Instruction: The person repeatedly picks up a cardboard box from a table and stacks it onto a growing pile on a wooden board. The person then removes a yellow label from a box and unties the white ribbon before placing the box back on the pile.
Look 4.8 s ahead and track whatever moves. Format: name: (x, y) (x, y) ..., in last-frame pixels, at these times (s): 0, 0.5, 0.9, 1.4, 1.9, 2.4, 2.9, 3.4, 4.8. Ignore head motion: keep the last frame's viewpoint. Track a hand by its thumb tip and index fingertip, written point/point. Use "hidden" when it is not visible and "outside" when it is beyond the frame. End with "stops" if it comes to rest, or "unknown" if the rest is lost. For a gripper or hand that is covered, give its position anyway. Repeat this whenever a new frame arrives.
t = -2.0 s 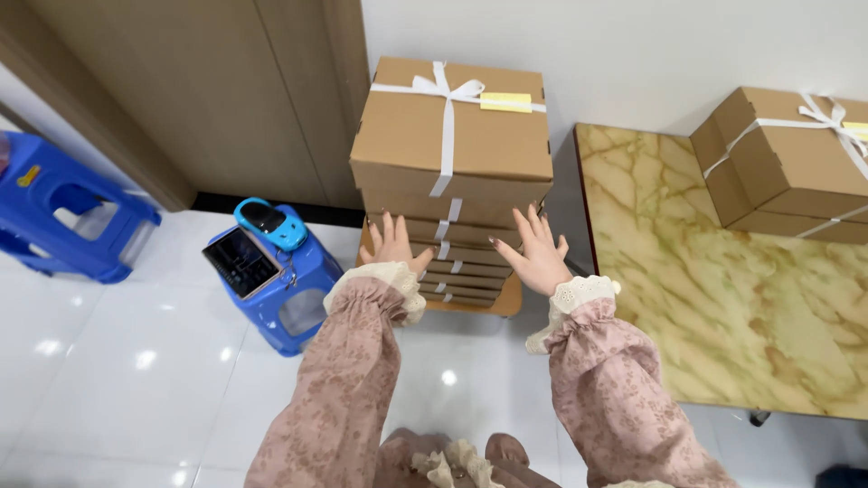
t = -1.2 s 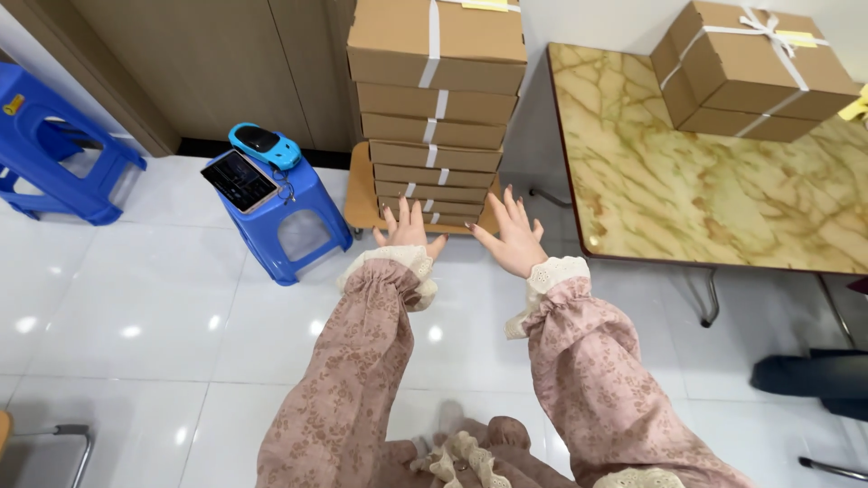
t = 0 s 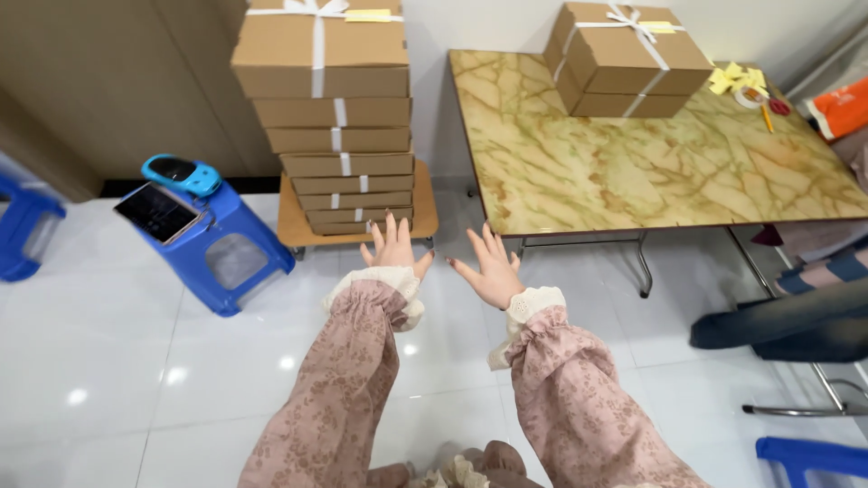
cardboard box with white ribbon and yellow label: (632, 45) (632, 45) (632, 45) (632, 45) (632, 45) (632, 45) (632, 45) (632, 54) (696, 82)
left hand: (432, 256)/(405, 225) (523, 234)/(499, 207) (594, 215)/(567, 190) (629, 201)/(603, 177) (681, 173)/(652, 153) (673, 121)/(645, 105) (615, 56)/(580, 51) (608, 34)/(574, 43) (691, 41)/(649, 50)
right hand: (451, 262)/(469, 232) (563, 230)/(572, 207) (639, 199)/(642, 181) (685, 189)/(689, 174) (753, 161)/(754, 147) (759, 118)/(764, 105) (733, 44)/(742, 41) (705, 15)/(703, 26) (777, 41)/(763, 46)

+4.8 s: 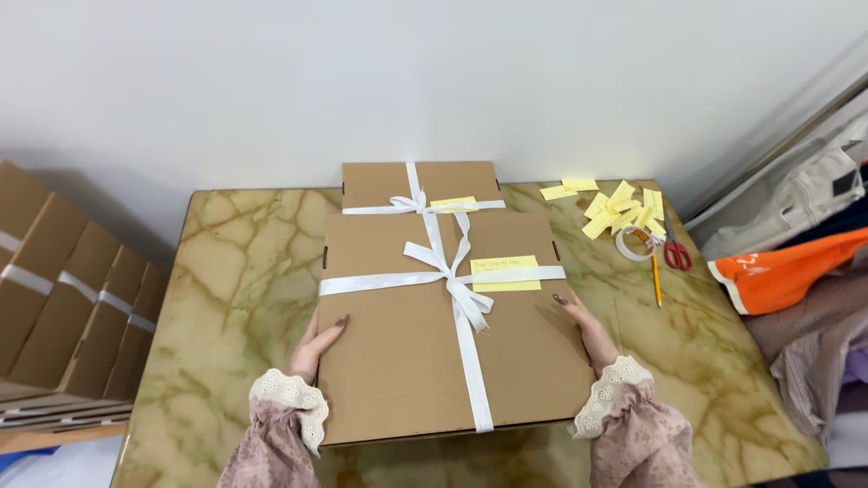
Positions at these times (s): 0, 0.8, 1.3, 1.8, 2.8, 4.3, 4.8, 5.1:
cardboard box with white ribbon and yellow label: (453, 320) outside outside outside outside outside hidden outside
left hand: (365, 313)/(337, 292) outside outside outside unknown
right hand: (547, 299)/(550, 277) outside outside outside unknown

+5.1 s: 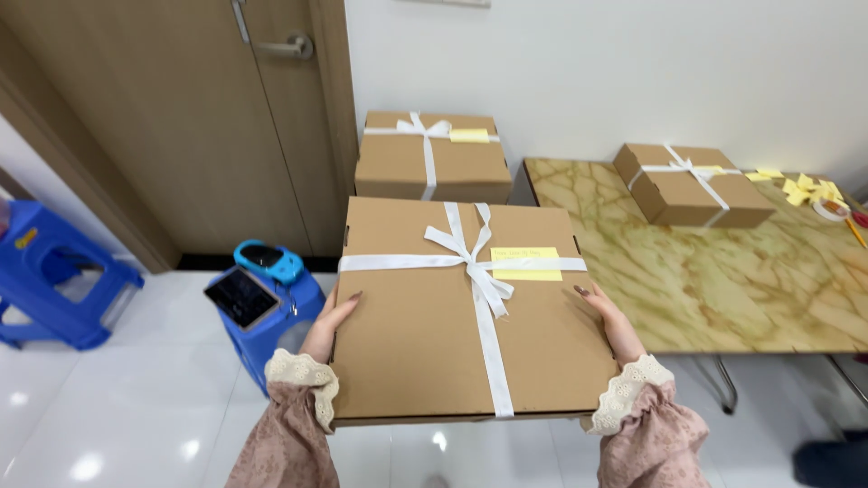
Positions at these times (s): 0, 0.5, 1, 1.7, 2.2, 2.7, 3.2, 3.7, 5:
cardboard box with white ribbon and yellow label: (469, 301) (463, 181) (441, 124) stops
left hand: (383, 288)/(358, 267) (392, 139)/(372, 142) (383, 61)/(373, 76) (388, 81)/(374, 96) (383, 105)/(358, 98) (409, 154)/(384, 125) (413, 241)/(388, 207) (423, 331)/(397, 293) (613, 363)/(583, 327)
right hand: (563, 289)/(562, 276) (519, 138)/(526, 139) (494, 87)/(496, 93) (463, 72)/(482, 84) (487, 90)/(507, 91) (488, 139)/(502, 123) (482, 220)/(498, 200) (489, 322)/(504, 294) (704, 374)/(710, 350)

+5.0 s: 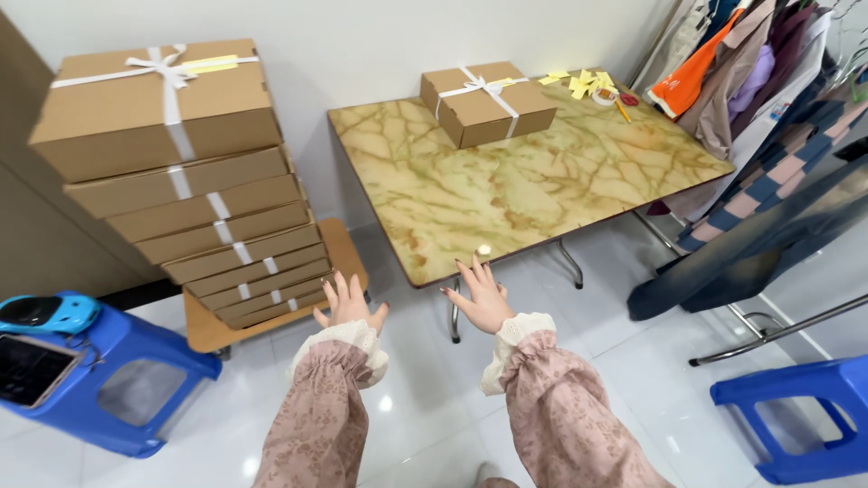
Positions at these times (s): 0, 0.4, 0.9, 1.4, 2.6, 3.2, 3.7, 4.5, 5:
cardboard box with white ribbon and yellow label: (487, 102) (487, 102) (487, 102) (487, 102) (487, 98) (511, 114) (547, 155) (630, 201) (714, 253)
left hand: (385, 305)/(355, 279) (476, 252)/(445, 234) (516, 206)/(488, 192) (506, 149)/(482, 138) (453, 108)/(430, 119) (486, 107)/(464, 128) (527, 140)/(499, 158) (639, 190)/(587, 203) (749, 252)/(676, 264)
right hand: (443, 289)/(456, 263) (540, 230)/(542, 212) (573, 175)/(572, 164) (563, 125)/(567, 114) (526, 57)/(527, 65) (550, 72)/(547, 82) (589, 121)/(587, 126) (685, 177)/(668, 172) (770, 227)/(741, 212)

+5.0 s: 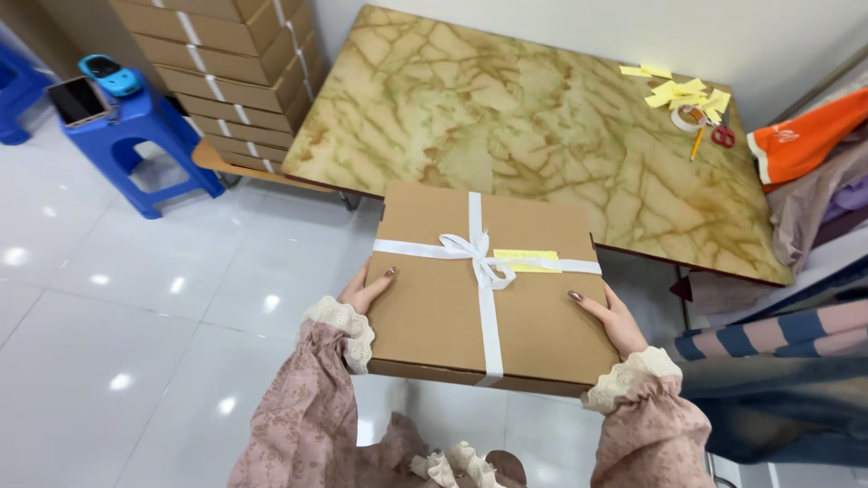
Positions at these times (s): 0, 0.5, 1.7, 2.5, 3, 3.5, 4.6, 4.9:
cardboard box with white ribbon and yellow label: (486, 287) (390, 293) (37, 172) outside outside outside outside outside
left hand: (418, 269)/(389, 252) (324, 278)/(313, 255) outside/(25, 157) outside outside outside outside outside
right hand: (560, 296)/(574, 271) (490, 306)/(517, 273) (200, 204)/(264, 176) outside/(44, 88) outside/(12, 3) outside outside outside

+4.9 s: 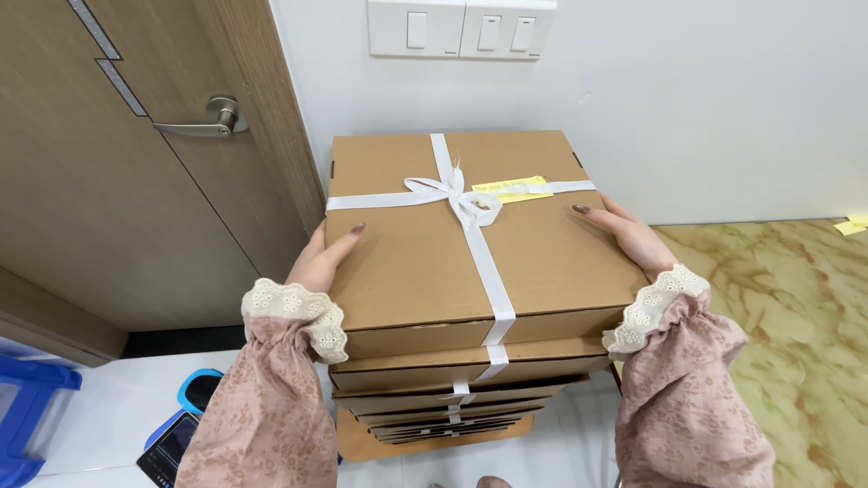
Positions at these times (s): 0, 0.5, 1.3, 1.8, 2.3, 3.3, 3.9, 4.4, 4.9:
cardboard box with white ribbon and yellow label: (471, 233) (463, 239) (461, 252) (461, 247) (475, 255) (494, 273) (564, 457) outside outside
left hand: (389, 223)/(344, 211) (400, 240)/(360, 187) (410, 249)/(382, 205) (401, 248)/(369, 208) (381, 239)/(312, 210) (377, 289)/(358, 257) outside/(373, 430) outside unknown
right hand: (549, 211)/(566, 191) (538, 219)/(562, 180) (511, 229)/(542, 193) (540, 228)/(590, 201) (559, 261)/(614, 225) (640, 244)/(620, 224) (764, 421)/(712, 345) outside outside

